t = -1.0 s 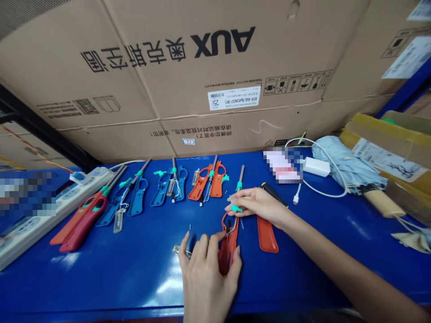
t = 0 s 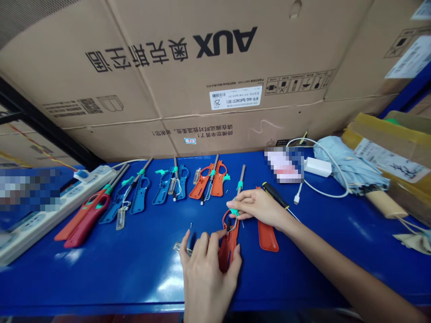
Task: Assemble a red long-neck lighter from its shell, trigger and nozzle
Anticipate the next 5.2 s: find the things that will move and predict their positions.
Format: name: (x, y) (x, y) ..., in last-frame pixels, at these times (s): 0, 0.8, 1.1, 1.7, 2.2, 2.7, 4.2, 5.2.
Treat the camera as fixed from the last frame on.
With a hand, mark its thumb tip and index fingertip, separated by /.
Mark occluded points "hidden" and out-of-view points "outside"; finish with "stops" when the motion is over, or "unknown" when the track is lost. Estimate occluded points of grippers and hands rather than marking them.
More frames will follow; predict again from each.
green plastic trigger: (234, 212) (231, 218) (234, 215) (246, 216) (232, 213) (228, 214) (231, 220) (230, 220)
right hand: (226, 204)/(232, 207) (224, 212)/(230, 209) (227, 210)/(235, 208) (239, 206)/(240, 208) (231, 205)/(233, 202) (231, 215)/(230, 208) (232, 214)/(225, 203) (230, 220)/(229, 204)

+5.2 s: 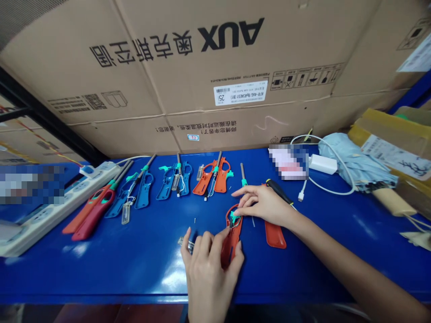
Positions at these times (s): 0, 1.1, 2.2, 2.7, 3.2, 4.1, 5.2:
right hand: (233, 216)/(232, 200) (233, 211)/(226, 209) (236, 213)/(230, 208) (241, 198)/(240, 197) (241, 212)/(243, 214) (241, 219)/(242, 216) (236, 219)/(239, 218)

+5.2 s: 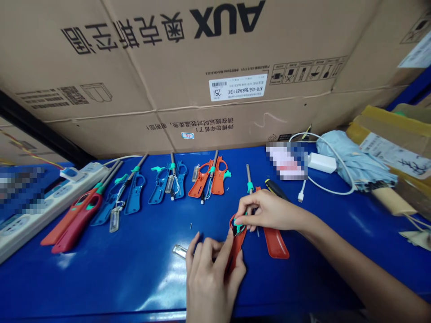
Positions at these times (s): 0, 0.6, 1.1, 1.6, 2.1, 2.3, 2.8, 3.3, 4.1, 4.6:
right hand: (235, 225)/(239, 223) (235, 225)/(233, 223) (231, 225)/(229, 223) (232, 226)/(229, 223) (239, 224)/(232, 221) (244, 228)/(234, 221) (238, 233)/(229, 221) (236, 224)/(231, 223) (241, 224)/(232, 221) (240, 226)/(231, 219)

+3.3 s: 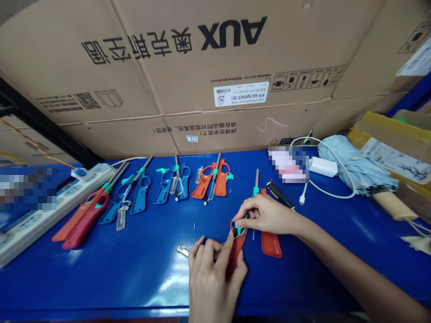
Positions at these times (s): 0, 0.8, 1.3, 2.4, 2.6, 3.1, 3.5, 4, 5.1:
metal nozzle with green collar and wired igniter: (256, 190) (256, 192) (257, 191) (259, 191) (258, 192) (257, 191) (258, 192) (257, 193) (257, 199)
right hand: (238, 225)/(233, 224) (243, 225)/(234, 222) (242, 226)/(233, 220) (243, 229)/(240, 225) (242, 228)/(238, 225) (247, 224)/(242, 225) (250, 220)/(246, 226) (250, 225)/(242, 225) (245, 229)/(243, 234)

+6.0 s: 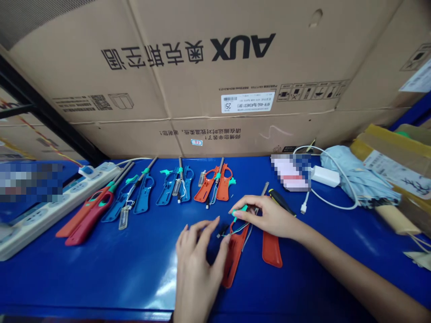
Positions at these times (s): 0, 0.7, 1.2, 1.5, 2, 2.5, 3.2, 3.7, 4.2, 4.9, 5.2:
green plastic trigger: (240, 211) (256, 212) (256, 215) (259, 210) (262, 219) (259, 217) (256, 213) (256, 213) (262, 219) stops
metal nozzle with green collar and wired igniter: (259, 202) (265, 196) (262, 194) (261, 192) (264, 196) (266, 197) (266, 199) (265, 201) (266, 201) (265, 199) (263, 196)
left hand: (222, 239)/(220, 219) (229, 226)/(230, 224) (232, 233)/(236, 232) (232, 216)/(231, 220) (236, 212)/(236, 214) (236, 214)/(235, 216) (238, 216)/(237, 217) (240, 217)/(238, 220) (248, 226)/(247, 228) (237, 214)/(235, 219) (239, 216)/(237, 222)
right hand: (235, 214)/(231, 214) (249, 203)/(250, 207) (238, 221)/(237, 225) (241, 225)/(235, 226) (245, 223)/(239, 228) (244, 221)/(242, 227) (238, 218)/(241, 227) (239, 225)/(242, 227) (248, 233)/(251, 238) (240, 229)/(240, 222) (244, 224)/(246, 229)

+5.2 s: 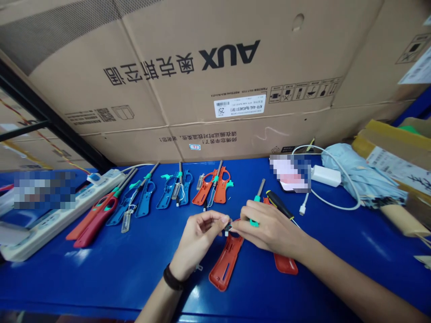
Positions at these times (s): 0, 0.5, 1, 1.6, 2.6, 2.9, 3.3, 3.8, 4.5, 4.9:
green plastic trigger: (254, 223) (252, 200) (248, 202) (241, 208) (242, 213) (237, 225) (239, 217) (239, 215) (233, 226) (233, 227)
left hand: (232, 219)/(231, 224) (233, 217)/(233, 221) (240, 226)/(239, 223) (235, 221)/(235, 222) (243, 227)/(229, 225) (243, 241)/(234, 243) (238, 266)/(234, 249) (235, 262)/(235, 254) (233, 262)/(235, 247) (234, 261)/(237, 247)
right hand: (237, 226)/(241, 231) (249, 203)/(233, 194) (242, 204)/(236, 188) (238, 211)/(232, 208) (237, 222)/(235, 220) (233, 236)/(232, 233) (233, 224)/(233, 221) (234, 219)/(233, 216) (225, 234)/(233, 229) (227, 232)/(237, 232)

